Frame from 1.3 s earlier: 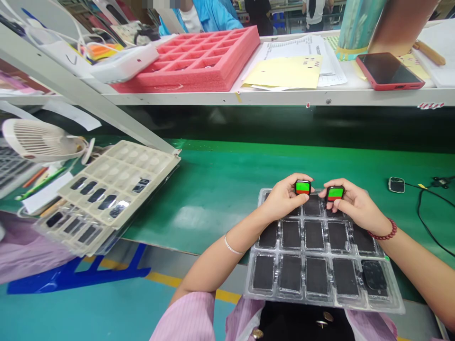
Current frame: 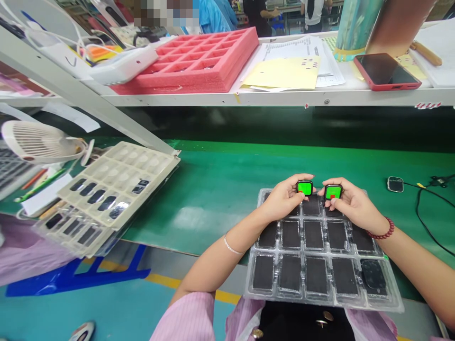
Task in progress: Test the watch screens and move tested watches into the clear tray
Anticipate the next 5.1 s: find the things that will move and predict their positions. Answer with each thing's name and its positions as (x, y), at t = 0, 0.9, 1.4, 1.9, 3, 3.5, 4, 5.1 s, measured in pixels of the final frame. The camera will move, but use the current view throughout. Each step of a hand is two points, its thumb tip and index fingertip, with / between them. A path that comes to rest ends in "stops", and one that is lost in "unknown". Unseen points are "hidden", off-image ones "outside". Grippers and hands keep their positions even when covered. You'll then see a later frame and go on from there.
black smartwatch body: (305, 188) (303, 188) (304, 187) (297, 173) (309, 191) stops
black smartwatch body: (333, 191) (331, 193) (332, 191) (345, 176) (335, 194) stops
left hand: (307, 197)/(314, 178) (309, 197)/(313, 183) (309, 200)/(312, 177) (292, 167)/(311, 179) (310, 199)/(317, 183) (310, 200)/(317, 185) (311, 200)/(317, 188) (307, 204)/(315, 182)
right hand: (328, 202)/(323, 186) (328, 201)/(321, 187) (326, 202)/(322, 180) (354, 169)/(326, 181) (328, 202)/(323, 189) (327, 202)/(323, 191) (328, 202)/(322, 192) (330, 207)/(324, 194)

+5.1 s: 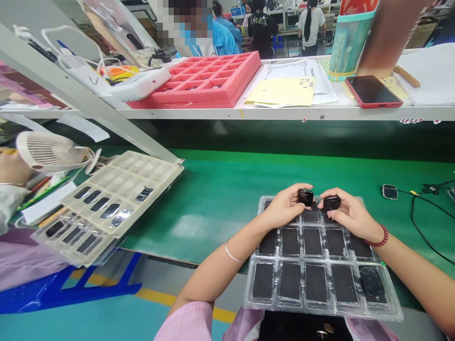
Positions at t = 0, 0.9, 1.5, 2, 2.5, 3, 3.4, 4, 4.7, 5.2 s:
black smartwatch body: (306, 197) (314, 201) (319, 204) (313, 201) (286, 261) (306, 207) (307, 196) (304, 196) (310, 197) (311, 198)
black smartwatch body: (331, 203) (376, 231) hidden (347, 212) (365, 218) (399, 230) (331, 199) (329, 200) (322, 201) (323, 201)
right hand: (328, 213)/(321, 200) (368, 199)/(344, 186) unknown

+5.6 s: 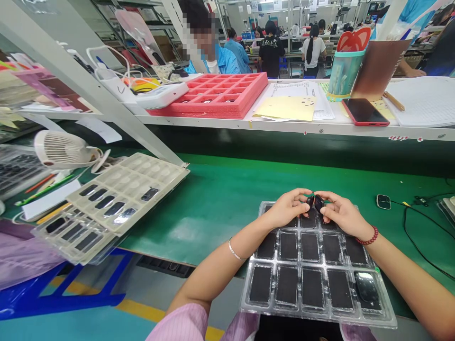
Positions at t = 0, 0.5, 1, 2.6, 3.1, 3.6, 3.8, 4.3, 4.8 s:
black smartwatch body: (311, 202) (305, 202) (273, 211) (261, 170) stops
black smartwatch body: (319, 203) (322, 204) (290, 212) (275, 169) stops
clear plastic compartment tray: (311, 256) (311, 256) (311, 256) (276, 171) (289, 186) stops
black smartwatch body: (366, 286) (366, 286) (366, 286) hidden (352, 253) (303, 198) (305, 198) (326, 213) (315, 202)
black smartwatch body: hidden hidden hidden (271, 216) (269, 216) (274, 209) (275, 208) (280, 214) (298, 203)
left hand: (311, 206)/(312, 194) (309, 210)/(311, 197) (275, 206)/(277, 207) (271, 202)/(279, 181) (271, 208)/(275, 205) (279, 212)/(277, 208) (282, 208)/(278, 204) (287, 218)/(285, 210) (299, 205)/(301, 189)
right hand: (319, 208)/(313, 194) (320, 210)/(313, 197) (289, 213)/(287, 211) unknown

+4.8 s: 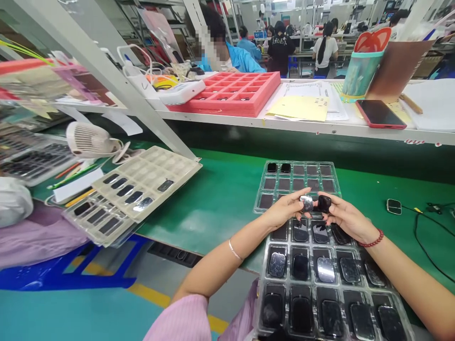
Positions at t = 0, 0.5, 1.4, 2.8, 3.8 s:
left hand: (308, 204)/(310, 189) (308, 206)/(312, 194) (306, 204)/(312, 196) (308, 217)/(312, 194) (308, 213)/(311, 200)
right hand: (327, 207)/(319, 193) (327, 208)/(318, 196) (329, 205)/(320, 198) (323, 217)/(319, 201) (324, 211)/(319, 203)

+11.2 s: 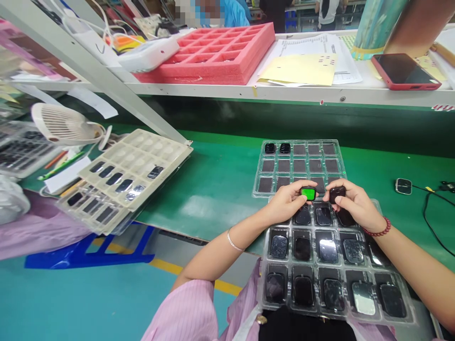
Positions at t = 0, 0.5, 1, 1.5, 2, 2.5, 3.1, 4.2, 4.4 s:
black smartwatch body: (337, 194) (333, 191) (332, 191) (331, 193) (330, 190) (342, 178) (333, 193) stops
black smartwatch body: (308, 193) (307, 191) (306, 191) (304, 192) (304, 188) (300, 177) (306, 190) stops
left hand: (309, 198)/(317, 186) (305, 200)/(316, 184) (311, 199)/(316, 182) (307, 201)/(314, 185) (309, 201)/(312, 177) (291, 167)/(312, 183) (311, 199)/(315, 181) (310, 199)/(316, 184) (308, 202)/(316, 184)
right hand: (331, 197)/(328, 190) (330, 199)/(324, 186) (330, 201)/(323, 186) (328, 201)/(321, 186) (327, 201)/(323, 178) (350, 170)/(326, 183) (326, 201)/(322, 187) (326, 202)/(322, 191) (326, 203)/(322, 191)

